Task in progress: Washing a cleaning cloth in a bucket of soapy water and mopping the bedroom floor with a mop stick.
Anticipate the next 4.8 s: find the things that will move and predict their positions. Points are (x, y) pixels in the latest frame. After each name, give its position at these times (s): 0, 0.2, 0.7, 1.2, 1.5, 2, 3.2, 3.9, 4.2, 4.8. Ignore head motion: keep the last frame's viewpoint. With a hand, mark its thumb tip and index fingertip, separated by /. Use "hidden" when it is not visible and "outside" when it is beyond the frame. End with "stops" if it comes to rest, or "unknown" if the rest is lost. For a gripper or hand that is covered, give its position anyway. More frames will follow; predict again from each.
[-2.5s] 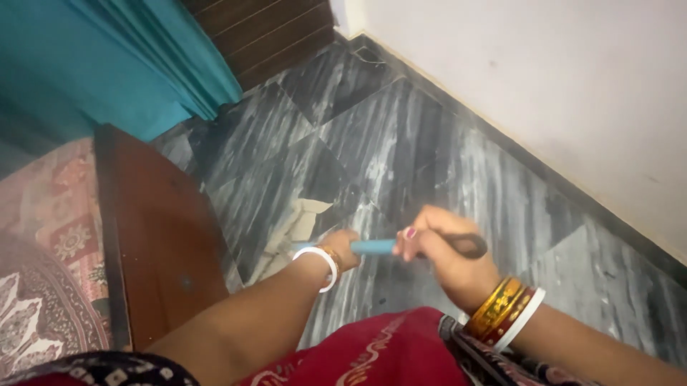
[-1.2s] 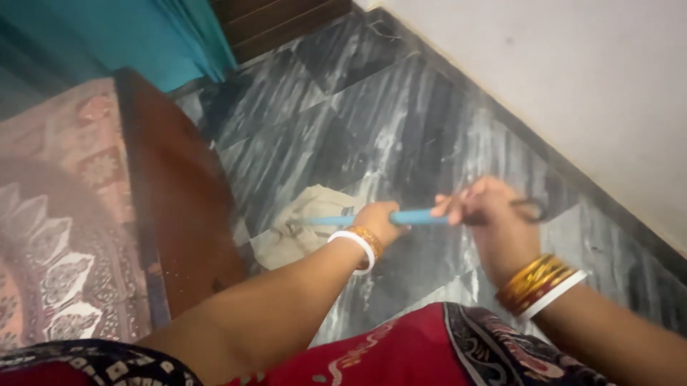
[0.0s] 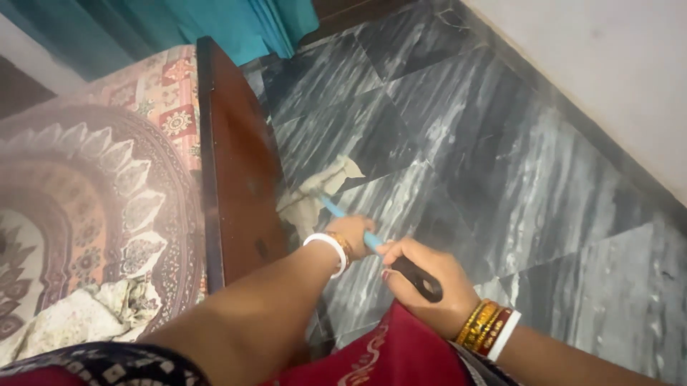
blue-handled mop with beige cloth: (337, 211) (369, 267) (373, 287) (298, 225) (266, 193) (267, 231) (306, 280) outside outside (354, 372)
left hand: (374, 253)/(370, 235) (413, 297)/(402, 284) (414, 307)/(413, 298) (329, 253)/(329, 248) (294, 225)/(296, 218) (315, 259)/(315, 249) (353, 313)/(351, 305) outside outside (457, 385)/(451, 375)
right hand: (389, 274)/(391, 261) (464, 355)/(460, 343) (456, 377)/(450, 365) (305, 300)/(306, 285) (251, 252)/(253, 242) (267, 303)/(269, 299) outside outside outside outside

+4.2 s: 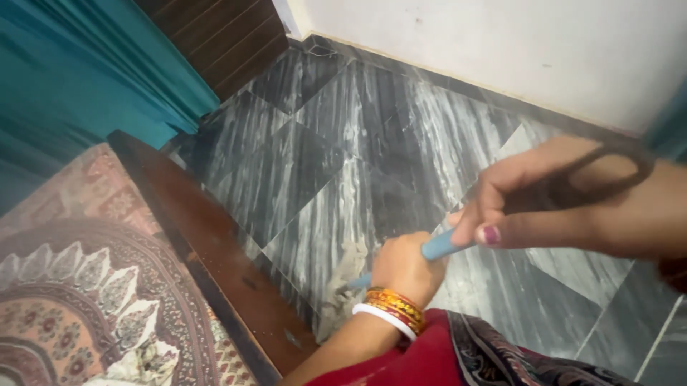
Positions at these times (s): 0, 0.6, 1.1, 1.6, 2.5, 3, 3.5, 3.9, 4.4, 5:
blue-handled mop with beige cloth: (429, 250) (360, 233) (426, 191) (456, 155) (435, 130) (431, 112) (457, 93) (493, 24) (452, 134) (469, 67)
left hand: (447, 248)/(435, 258) (432, 212)/(427, 215) (435, 210)/(427, 212) (447, 178)/(442, 180) (425, 160)/(421, 161) (414, 156)/(409, 160) (437, 146)/(432, 148) (475, 69)/(468, 75) (436, 172)/(429, 175) (448, 119)/(443, 122)
right hand: (491, 243)/(505, 243) (474, 158)/(483, 167) (493, 113)/(505, 128) (517, 61)/(535, 65) (475, 46)/(482, 48) outside outside outside (493, 27)/(505, 32) outside

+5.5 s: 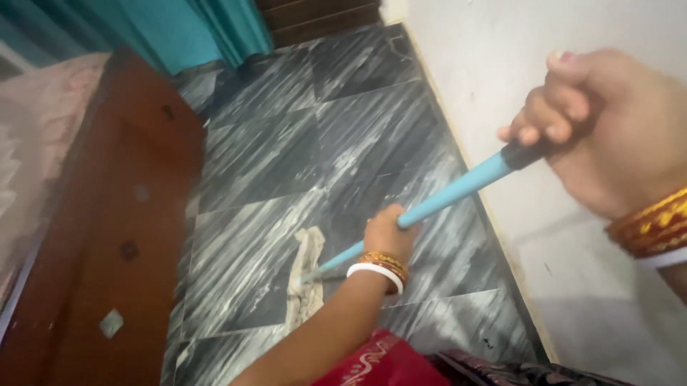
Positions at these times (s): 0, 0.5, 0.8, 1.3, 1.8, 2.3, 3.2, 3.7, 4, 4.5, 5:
blue-handled mop with beige cloth: (405, 220) (316, 223) (276, 231) (366, 195) (544, 208) (412, 176) (538, 214) (619, 278) (495, 207) (524, 174) (683, 357)
left hand: (417, 220)/(406, 223) (331, 230)/(323, 230) (294, 246)/(284, 243) (388, 205)/(378, 205) (559, 222)/(541, 219) (420, 193)/(414, 192) (530, 222)/(516, 223) (587, 275)/(576, 275) (479, 213)/(478, 213) (519, 197)/(505, 190) (652, 354)/(624, 337)
right hand: (560, 60)/(583, 112) (374, 162)/(378, 188) (311, 190)/(317, 203) (451, 107)/(465, 134) outside (509, 138)/(517, 161) outside outside (593, 230)/(554, 240) (643, 173)/(607, 184) outside

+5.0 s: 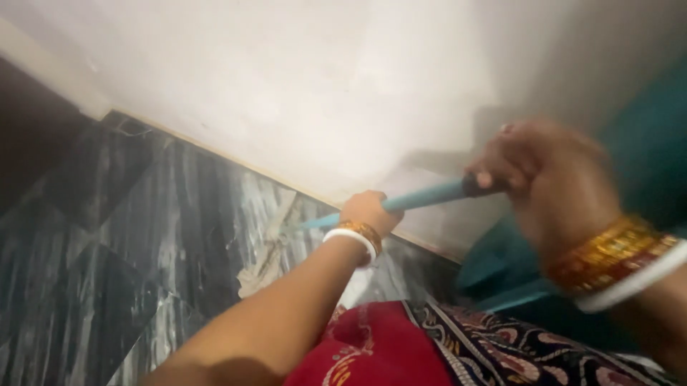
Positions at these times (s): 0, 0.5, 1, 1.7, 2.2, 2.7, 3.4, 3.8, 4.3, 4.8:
blue-handled mop with beige cloth: (390, 205) (379, 243) (318, 224) outside (488, 370) (376, 288) outside outside (482, 363) (483, 367)
left hand: (402, 208)/(390, 211) (389, 241)/(379, 235) (329, 236)/(321, 223) (535, 368)/(510, 356) (467, 337)/(464, 330) (381, 289)/(365, 276) (577, 375)/(556, 359) outside (465, 337)/(448, 306) (466, 338)/(452, 322)
right hand: (520, 122)/(539, 156) (535, 184)/(544, 232) (333, 221)/(340, 229) outside outside (439, 332)/(453, 341) outside outside outside outside

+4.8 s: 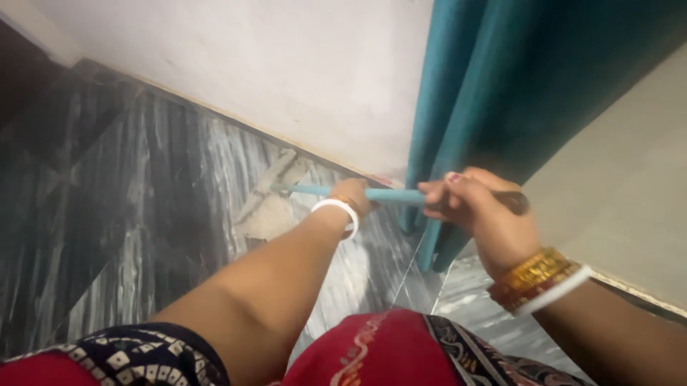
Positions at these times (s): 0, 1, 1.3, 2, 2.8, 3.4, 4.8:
blue-handled mop with beige cloth: (371, 194) (668, 360) (542, 301) (519, 325) outside outside outside
left hand: (378, 204)/(369, 196) (612, 335)/(601, 317) (507, 288)/(497, 279) (483, 304)/(472, 293) outside (460, 366)/(451, 351) outside
right hand: (452, 177)/(452, 201) outside outside outside unknown

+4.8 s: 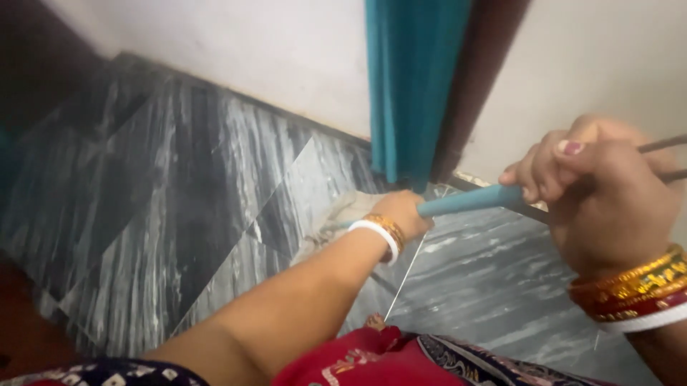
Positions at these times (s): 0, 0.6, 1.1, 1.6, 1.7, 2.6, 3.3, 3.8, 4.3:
blue-handled mop with beige cloth: (426, 209) (330, 200) (415, 251) (416, 243) (383, 226) (427, 262) (414, 248) (354, 210) (293, 190)
left hand: (430, 221)/(424, 215) (338, 209)/(338, 207) (410, 270)/(406, 259) (421, 260)/(413, 254) (392, 245)/(386, 239) (418, 277)/(411, 272) (415, 265)/(406, 260) (360, 229)/(359, 225) (301, 214)/(295, 214)
right hand: (576, 142)/(576, 179) (392, 162)/(392, 181) (546, 229)/(540, 265) (568, 195)/(571, 224) (496, 169)/(501, 196) (559, 224)/(556, 257) (539, 169)/(539, 195) (442, 106)/(450, 120) (352, 41)/(362, 58)

